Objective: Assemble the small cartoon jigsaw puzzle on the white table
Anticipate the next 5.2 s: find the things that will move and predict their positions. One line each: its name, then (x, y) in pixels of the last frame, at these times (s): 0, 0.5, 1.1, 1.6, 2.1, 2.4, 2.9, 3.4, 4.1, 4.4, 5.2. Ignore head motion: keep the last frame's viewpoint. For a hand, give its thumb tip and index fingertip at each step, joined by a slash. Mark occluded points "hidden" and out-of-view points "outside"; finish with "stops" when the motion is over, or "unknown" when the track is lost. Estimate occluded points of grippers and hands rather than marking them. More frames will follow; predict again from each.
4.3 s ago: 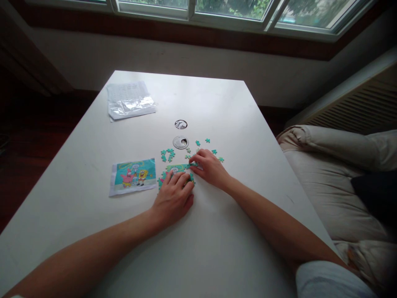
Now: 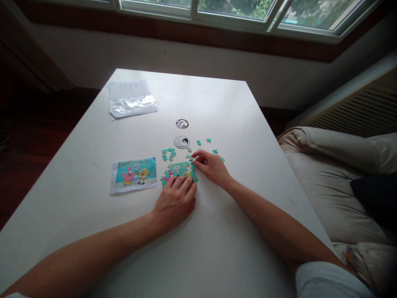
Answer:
right hand: (194, 162)/(192, 160) (196, 162)/(193, 161) (194, 166)/(190, 163) (194, 166)/(189, 158) (192, 169)/(191, 162) (193, 169)/(191, 161) (195, 170)/(194, 162) (193, 170)/(190, 162) (194, 170)/(191, 163) (194, 170)/(191, 163) (199, 167)/(194, 169)

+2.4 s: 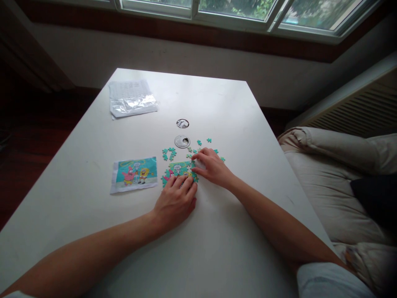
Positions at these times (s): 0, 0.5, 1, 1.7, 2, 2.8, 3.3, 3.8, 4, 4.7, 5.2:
left hand: (193, 197)/(196, 186) (193, 197)/(197, 187) (193, 197)/(197, 187) (193, 197)/(197, 187) (193, 198)/(197, 187) (193, 197)/(196, 187) (193, 196)/(195, 188) (195, 198)/(191, 197) (196, 199)/(190, 201) stops
right hand: (194, 169)/(192, 161) (195, 170)/(194, 162) (194, 170)/(191, 162) (195, 170)/(192, 162) (195, 170)/(192, 162) (199, 166)/(195, 169) (201, 166)/(197, 169) (202, 164)/(197, 166) stops

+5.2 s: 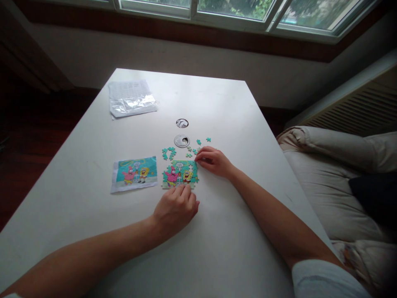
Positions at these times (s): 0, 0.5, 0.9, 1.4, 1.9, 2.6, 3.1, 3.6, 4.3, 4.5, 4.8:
left hand: (197, 201)/(191, 201) (197, 201)/(191, 201) (197, 202)/(192, 202) (197, 201)/(193, 200) (193, 196)/(190, 193) (194, 192)/(194, 178) (193, 192)/(194, 178) (195, 198)/(197, 182) (197, 201)/(199, 188) (199, 204)/(200, 195) (199, 203)/(200, 193)
right hand: (200, 161)/(196, 163) (200, 161)/(196, 163) (199, 161)/(195, 163) (200, 161)/(196, 163) (200, 162)/(197, 165) (198, 165)/(192, 167) (198, 164)/(191, 166) (198, 163)/(192, 165) (205, 154)/(199, 156) (222, 140)/(217, 140) (221, 142)/(217, 142)

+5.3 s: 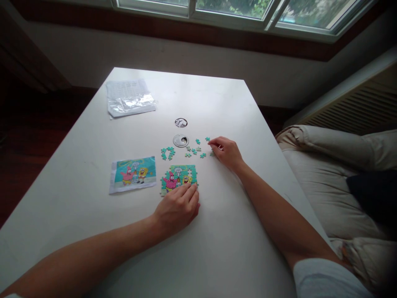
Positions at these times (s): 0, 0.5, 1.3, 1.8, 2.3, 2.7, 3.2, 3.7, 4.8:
turquoise jigsaw piece: (221, 158) (221, 158) (220, 156) (219, 156) (199, 161) (198, 161) (199, 161) (190, 172) (190, 171)
right hand: (212, 146)/(208, 145) (228, 150)/(227, 151) (221, 158)/(219, 156) (220, 160)/(222, 158) (199, 160)/(199, 159) (199, 161)/(197, 157) (199, 163)/(196, 155) (191, 171)/(189, 172) (190, 171)/(190, 174)

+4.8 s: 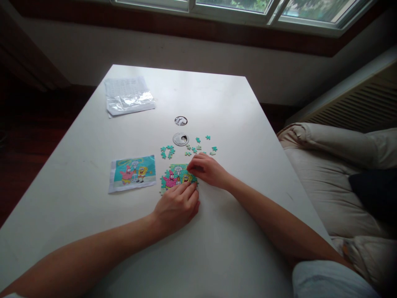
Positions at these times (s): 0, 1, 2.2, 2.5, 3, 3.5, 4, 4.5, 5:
turquoise jigsaw piece: (190, 171) (194, 165) hidden hidden hidden (208, 158) stops
turquoise jigsaw piece: (194, 150) (194, 150) (194, 150) (194, 150) (197, 157) (207, 147) (218, 141) stops
right hand: (190, 171)/(190, 173) (194, 166)/(191, 168) (204, 154)/(202, 154) (197, 153)/(193, 148) (198, 160)/(196, 158) (208, 150)/(205, 146) (220, 139)/(219, 137) stops

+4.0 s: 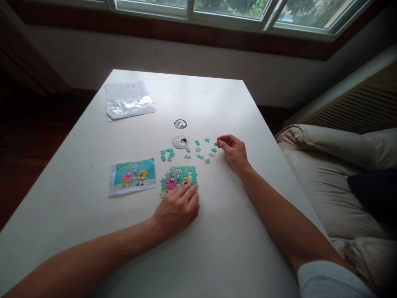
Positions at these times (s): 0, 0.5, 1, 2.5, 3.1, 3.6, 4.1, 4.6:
turquoise jigsaw piece: (197, 142) (197, 142) (197, 142) (196, 143) (191, 146) (188, 154) (188, 162) (186, 171)
right hand: (219, 142)/(218, 140) (219, 142)/(218, 140) (218, 143)/(217, 141) (197, 143)/(197, 142) (195, 147)/(191, 145) (190, 154)/(187, 153) (190, 164)/(187, 162) (192, 172)/(186, 173)

